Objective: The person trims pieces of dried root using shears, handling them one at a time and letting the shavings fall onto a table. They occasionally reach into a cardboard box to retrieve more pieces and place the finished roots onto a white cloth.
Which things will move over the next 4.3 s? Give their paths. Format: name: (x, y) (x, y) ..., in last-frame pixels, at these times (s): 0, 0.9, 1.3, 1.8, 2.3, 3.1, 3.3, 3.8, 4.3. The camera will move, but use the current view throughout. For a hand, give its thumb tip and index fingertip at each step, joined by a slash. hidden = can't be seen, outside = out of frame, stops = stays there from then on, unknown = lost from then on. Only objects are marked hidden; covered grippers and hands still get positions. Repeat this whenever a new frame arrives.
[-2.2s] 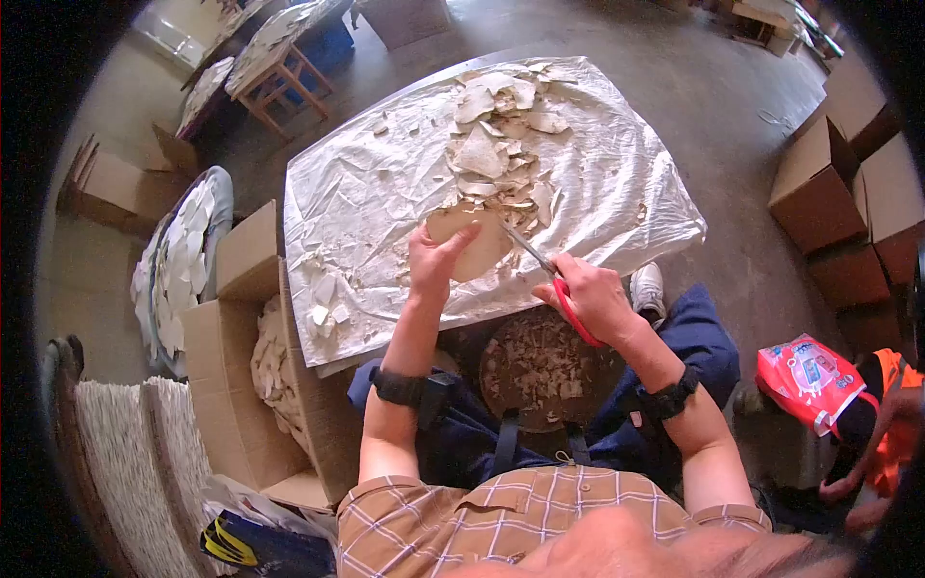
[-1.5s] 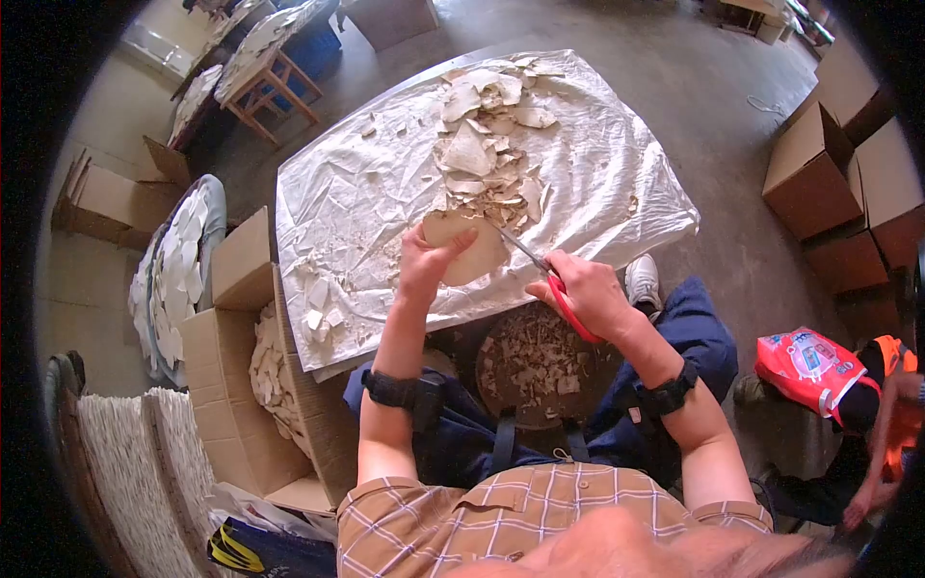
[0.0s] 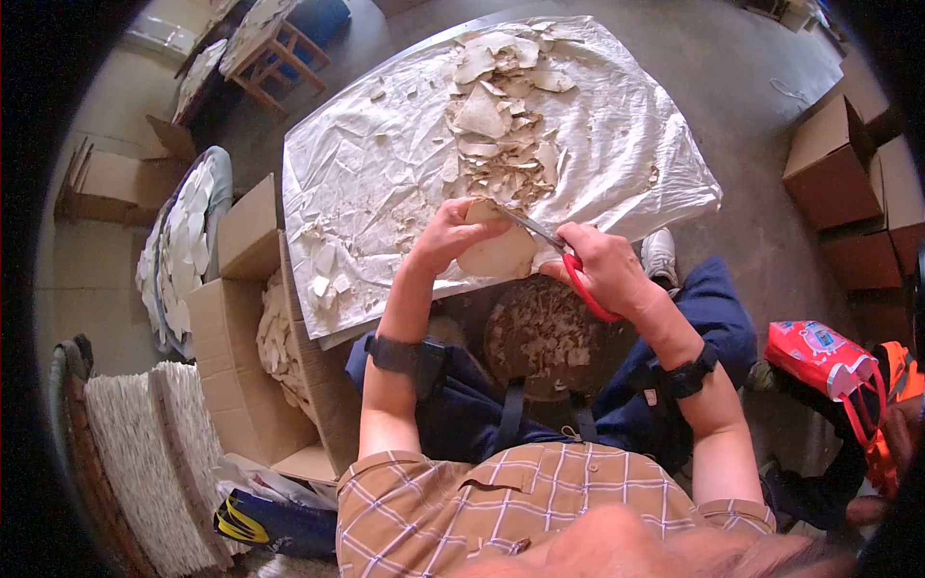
red-handled shears: (568, 257) (556, 267) (554, 272) (558, 259) (560, 251) (554, 255) (559, 259) (562, 259) (562, 266)
large broad dried root slice: (496, 243) (489, 265) (486, 271) (486, 249) (475, 238) (460, 222) (436, 207) (448, 221) (449, 231)
left hand: (504, 227)/(508, 220) (502, 250)/(508, 243) (503, 261)/(506, 254) (493, 234)/(496, 229) (481, 223)/(483, 215) (460, 198)/(458, 187) (428, 185)/(426, 175) (451, 200)/(446, 187) (454, 212)/(451, 197)
right hand: (548, 267)/(566, 240) (537, 279)/(554, 250) (534, 290)/(555, 262) (532, 264)/(555, 251) (540, 256)/(563, 234) (534, 259)/(552, 248) (541, 262)/(558, 248) (541, 266)/(558, 248) (542, 276)/(559, 256)

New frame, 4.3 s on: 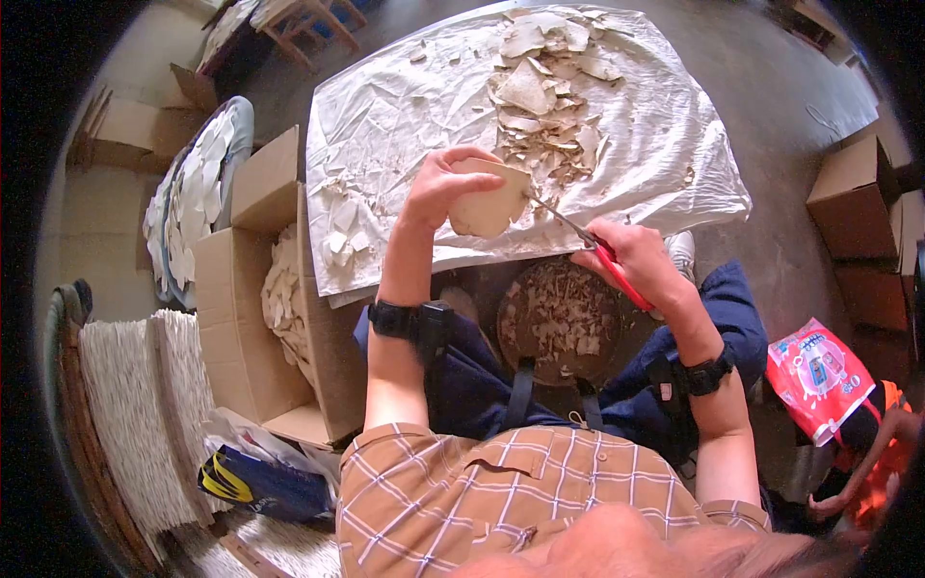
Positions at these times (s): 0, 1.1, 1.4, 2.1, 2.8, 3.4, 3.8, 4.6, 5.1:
red-handled shears: (600, 249) (610, 189) (613, 191) (570, 220) (597, 205) (601, 193) (621, 186) (607, 172) (573, 198)
large broad dried root slice: (488, 198) (532, 202) (511, 171) (489, 140) (263, 235) hidden hidden hidden hidden
small dried root slice: hidden hidden hidden hidden hidden (488, 131) (539, 122) (545, 167) (535, 163)
left hand: (497, 179)/(495, 163) (534, 174)/(526, 165) (491, 151)/(492, 144) (470, 147)/(472, 136) (295, 210)/(306, 204) (492, 142)/(474, 132) (512, 117)/(512, 116) (551, 156)/(556, 165) (524, 136)/(533, 140)
right hand: (579, 256)/(597, 239) (579, 195)/(587, 177) (590, 190)/(589, 177) (544, 213)/(569, 196) (569, 206)/(592, 192) (586, 183)/(586, 207) (601, 176)/(595, 188) (578, 172)/(589, 167) (553, 201)/(575, 180)

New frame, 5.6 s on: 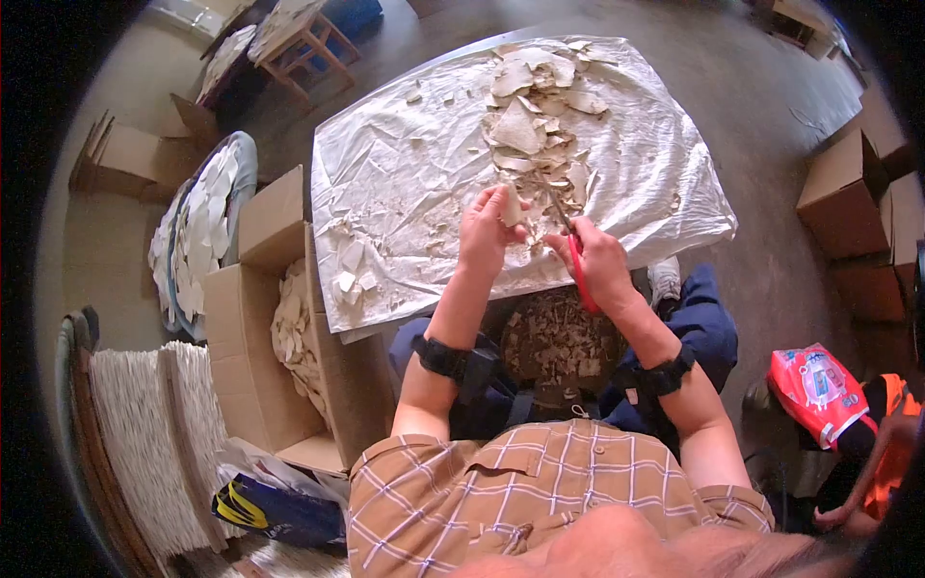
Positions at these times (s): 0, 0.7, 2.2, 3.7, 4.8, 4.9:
red-handled shears: (572, 240) (676, 209) (596, 202) (584, 203) (560, 228) (562, 230)
long narrow dried root slice: (515, 163) (518, 164) (530, 229) (488, 175) (498, 175) (500, 173)
left hand: (499, 187)/(511, 191) (513, 167)/(511, 143) (501, 217)/(514, 212) (502, 175)/(506, 180) (510, 174)/(518, 180) (508, 173)/(516, 178)
right hand: (549, 239)/(569, 232) (690, 184)/(647, 193) (579, 188)/(570, 194) (564, 198)/(584, 191) (546, 235)/(566, 216) (545, 235)/(568, 215)

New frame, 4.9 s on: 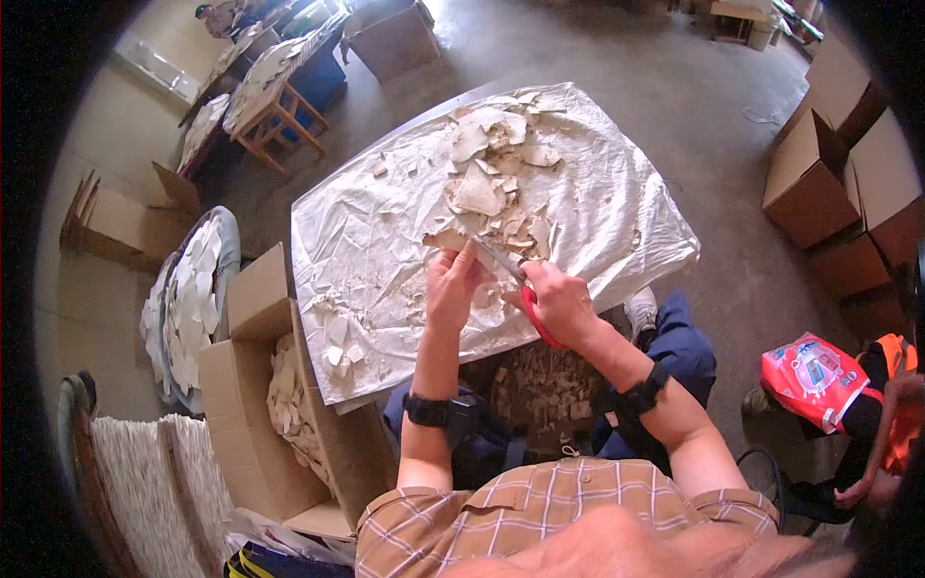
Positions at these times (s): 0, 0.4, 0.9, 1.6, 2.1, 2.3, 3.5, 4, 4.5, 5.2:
red-handled shears: (525, 289) (530, 292) (530, 292) (528, 290) (527, 287) (528, 289) (522, 289) (529, 295) (529, 301) (592, 253)
long narrow dried root slice: (460, 246) (465, 248) (465, 248) (465, 246) (465, 245) (466, 243) (471, 256) (468, 255) (467, 270) hidden
left hand: (469, 244)/(476, 247) (473, 248)/(485, 248) (481, 252)/(488, 254) (482, 253)/(491, 255) (482, 256)/(490, 256) (481, 255)/(491, 257) (459, 242)/(474, 249) (458, 241)/(469, 246) (465, 251)/(470, 261) (317, 306)/(325, 301)
right hand: (509, 296)/(528, 274) (516, 298)/(535, 276) (515, 300)/(534, 281) (511, 297)/(531, 274) (513, 297)/(529, 273) (513, 296)/(529, 275) (506, 295)/(529, 279) (510, 305)/(531, 286) (506, 308)/(528, 299) (588, 234)/(570, 251)

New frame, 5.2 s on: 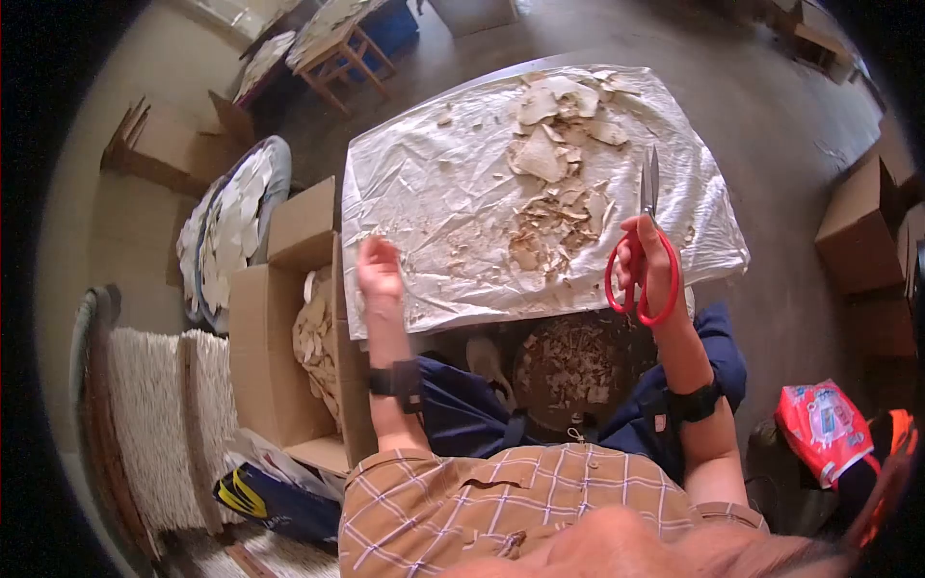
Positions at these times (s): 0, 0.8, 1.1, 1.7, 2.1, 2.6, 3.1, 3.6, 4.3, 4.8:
red-handled shears: (646, 237) (673, 239) (671, 238) (634, 242) (621, 227) (584, 256) (585, 260) (587, 254) (582, 261) (582, 268)
narrow dried root slice with dark edge: (596, 211) (596, 211) (599, 219) (589, 239) (576, 222) (549, 226) (547, 225) (529, 229) (530, 210) (512, 203)
left hand: (361, 240)/(370, 238) (560, 217)/(558, 198) (590, 223)/(614, 200) (571, 226)/(575, 228) (564, 217)/(573, 215) (535, 210)/(542, 208) (535, 211)/(541, 207) (521, 208)/(528, 203) (518, 213)/(519, 201) (521, 208)/(527, 208)
right hand: (646, 216)/(624, 230) (676, 220)/(647, 232) (670, 218)/(647, 229) (616, 238)/(614, 235) (599, 239)/(604, 221) (566, 264)/(589, 234) (566, 267)/(589, 240) (565, 263)/(590, 244) (560, 269)/(583, 252) (560, 276)/(581, 259)

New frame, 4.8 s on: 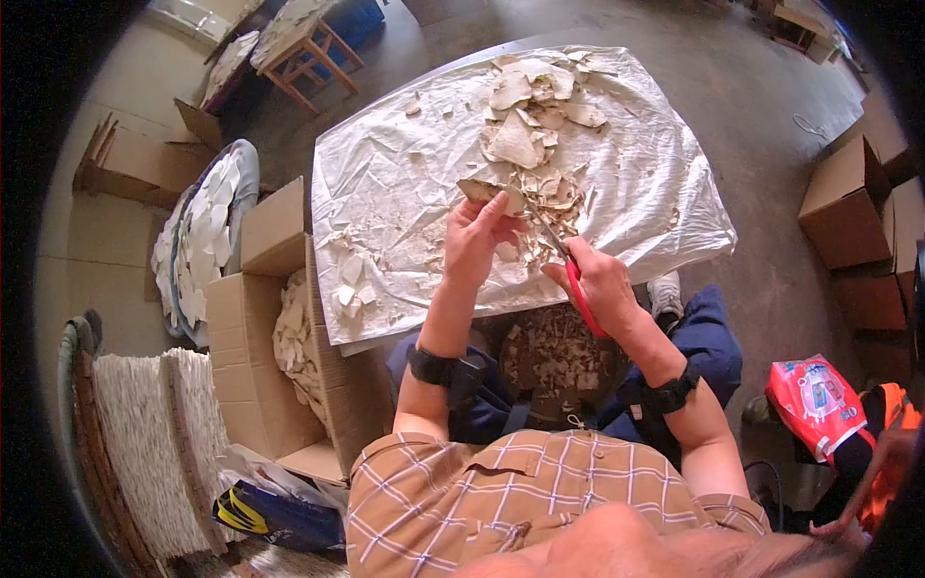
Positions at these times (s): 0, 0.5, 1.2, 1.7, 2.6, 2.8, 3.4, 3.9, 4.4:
red-handled shears: (568, 260) (565, 263) (563, 269) (574, 261) (644, 227) (638, 230) (597, 221) (603, 213) (617, 211)
wide irregular dried root slice: hidden hidden hidden hidden (530, 181) (519, 186) (487, 186) (532, 188) (556, 215)
left hand: (500, 199)/(506, 199) (498, 208)/(500, 206) (503, 221)/(506, 221) (434, 221)/(437, 225) (536, 192)/(517, 187) (514, 189)/(497, 179) (473, 178)/(472, 168) (506, 205)/(504, 196) (543, 235)/(552, 200)
right hand: (546, 270)/(567, 251) (544, 273)/(566, 247) (543, 277)/(564, 258) (551, 258)/(574, 246) (630, 219)/(622, 230) (622, 223)/(615, 234) (559, 226)/(573, 217) (580, 198)/(582, 196) (589, 206)/(597, 193)

